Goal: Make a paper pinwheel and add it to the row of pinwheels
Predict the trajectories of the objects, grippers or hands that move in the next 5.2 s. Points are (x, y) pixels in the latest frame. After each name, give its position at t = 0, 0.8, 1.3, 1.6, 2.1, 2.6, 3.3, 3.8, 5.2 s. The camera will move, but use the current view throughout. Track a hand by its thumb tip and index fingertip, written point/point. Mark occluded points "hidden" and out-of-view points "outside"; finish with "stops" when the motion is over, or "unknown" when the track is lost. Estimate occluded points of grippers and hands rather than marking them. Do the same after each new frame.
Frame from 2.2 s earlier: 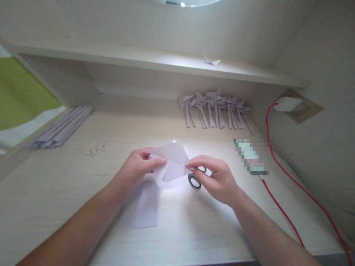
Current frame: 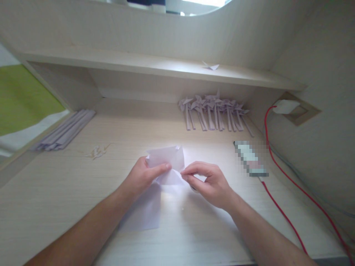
pale lilac paper square with diagonal cuts: (167, 166) (167, 166) (167, 166) (167, 166) (167, 166) (164, 161) (171, 127) (164, 126) (165, 127)
black-handled scissors: (192, 183) (192, 183) (192, 183) (192, 183) (192, 183) (191, 174) (192, 162) (199, 152) (196, 157)
left hand: (172, 165)/(170, 166) (173, 166)/(169, 167) (172, 165)/(170, 167) (173, 166)/(170, 166) (174, 165)/(169, 167) (172, 160)/(167, 162) (180, 127)/(175, 128) (169, 125)/(168, 126) (170, 127)/(168, 124)
right hand: (185, 176)/(181, 178) (185, 176)/(182, 177) (186, 177)/(183, 177) (186, 178)/(183, 179) (185, 176)/(185, 176) (202, 184)/(203, 185) (199, 170)/(200, 172) (192, 162)/(198, 162) (188, 169)/(199, 170)

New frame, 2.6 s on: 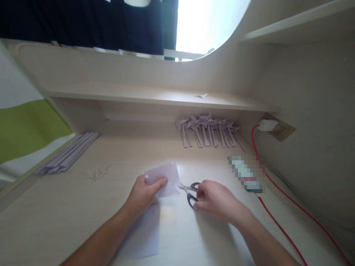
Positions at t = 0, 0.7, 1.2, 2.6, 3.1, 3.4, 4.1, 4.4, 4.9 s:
pale lilac paper square with diagonal cuts: (164, 180) (170, 148) (163, 147) (164, 148) (161, 165) (177, 182) (174, 176) (171, 179) (160, 169)
black-handled scissors: (190, 192) (190, 181) (196, 174) (193, 179) (202, 170) (202, 166) (200, 172) (200, 174) (195, 184)
left hand: (171, 178)/(166, 181) (177, 148)/(173, 148) (167, 146)/(167, 146) (168, 148)/(167, 145) (166, 167)/(163, 168) (180, 185)/(176, 186) (182, 179)/(179, 175) (179, 183)/(177, 174) (167, 171)/(165, 167)
right hand: (201, 203)/(201, 203) (197, 188)/(198, 190) (189, 180)/(196, 180) (186, 187)/(196, 187) (191, 178)/(199, 179) (189, 177)/(199, 170) (187, 179)/(197, 176) (186, 183)/(196, 181) (186, 197)/(195, 194)

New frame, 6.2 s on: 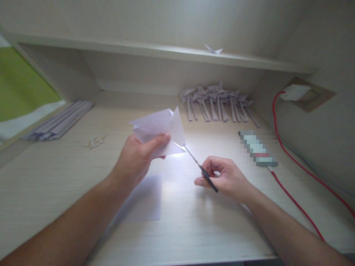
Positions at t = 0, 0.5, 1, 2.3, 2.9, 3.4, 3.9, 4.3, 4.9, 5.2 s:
pale lilac paper square with diagonal cuts: (161, 134) (161, 133) (174, 150) (178, 148) (158, 133) (158, 133) (160, 131) (168, 139) (180, 148) (179, 150)
black-handled scissors: (202, 169) (202, 168) (222, 141) (219, 141) (206, 162) (204, 163) (204, 164) (216, 141) (216, 146) (214, 147)
left hand: (173, 136)/(168, 131) (174, 135)/(169, 132) (177, 153)/(176, 153) (184, 149)/(183, 151) (163, 130)/(162, 131) (165, 134)/(163, 128) (165, 133)/(162, 129) (169, 141)/(168, 142) (180, 149)/(175, 137) (187, 152)/(184, 150)
right hand: (192, 182)/(207, 179) (193, 181)/(209, 178) (206, 151)/(213, 153) (199, 150)/(209, 151) (200, 178)/(213, 175) (198, 180)/(213, 175) (199, 180)/(215, 176) (204, 155)/(213, 155) (198, 160)/(205, 156) (195, 158)/(203, 156)

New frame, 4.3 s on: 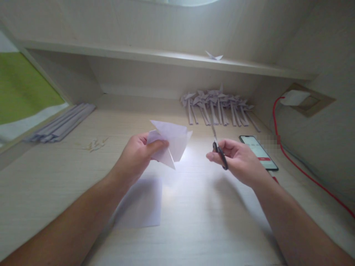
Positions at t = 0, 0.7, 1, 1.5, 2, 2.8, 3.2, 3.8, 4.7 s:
pale lilac paper square with diagonal cuts: (169, 143) (181, 152) (180, 154) (180, 153) (160, 134) (161, 135) (161, 135) (183, 170) (179, 152)
black-handled scissors: (217, 146) (217, 150) (216, 151) (212, 154) (202, 166) (201, 171) (201, 171) (216, 150) (207, 155)
left hand: (171, 145)/(169, 146) (182, 153)/(177, 141) (188, 157)/(186, 154) (185, 154)/(181, 159) (166, 136)/(165, 136) (166, 138)/(166, 139) (166, 137)/(166, 136) (184, 171)/(181, 176) (187, 154)/(185, 153)
right hand: (206, 159)/(214, 159) (199, 164)/(206, 160) (197, 162)/(205, 160) (193, 167)/(201, 164) (195, 184)/(203, 180) (193, 189)/(205, 187) (193, 189)/(208, 188) (201, 164)/(206, 160) (191, 167)/(198, 171)

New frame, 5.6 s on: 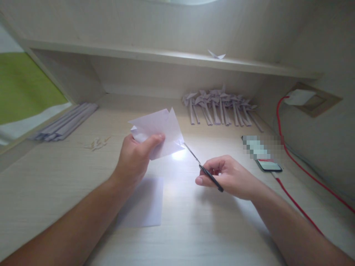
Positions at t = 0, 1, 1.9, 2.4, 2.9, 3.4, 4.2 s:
pale lilac paper square with diagonal cuts: (160, 134) (177, 149) (175, 149) (175, 150) (169, 153) (170, 153) (136, 144)
black-handled scissors: (202, 168) (216, 154) (212, 159) (193, 178) (186, 185) (186, 189) (188, 191)
left hand: (165, 136)/(163, 133) (181, 153)/(179, 156) (178, 152)/(177, 153) (177, 154)/(176, 155) (171, 156)/(170, 159) (171, 156)/(170, 159) (140, 146)/(139, 144)
right hand: (193, 183)/(206, 187) (213, 166)/(223, 168) (214, 161)/(214, 161) (197, 176)/(197, 177) (190, 182)/(191, 184) (191, 186)/(190, 188) (158, 145)/(154, 143)

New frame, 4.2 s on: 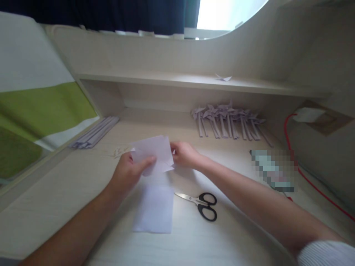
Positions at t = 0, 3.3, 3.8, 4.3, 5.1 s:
pale lilac paper square with diagonal cuts: (154, 156) (122, 159) (138, 147) (159, 130) (180, 141)
left hand: (158, 158)/(155, 156) (125, 159)/(123, 156) unknown
right hand: (170, 156)/(166, 154) (128, 147)/(125, 144) (145, 135)/(136, 136) (180, 141)/(179, 146) (197, 138)/(193, 143)

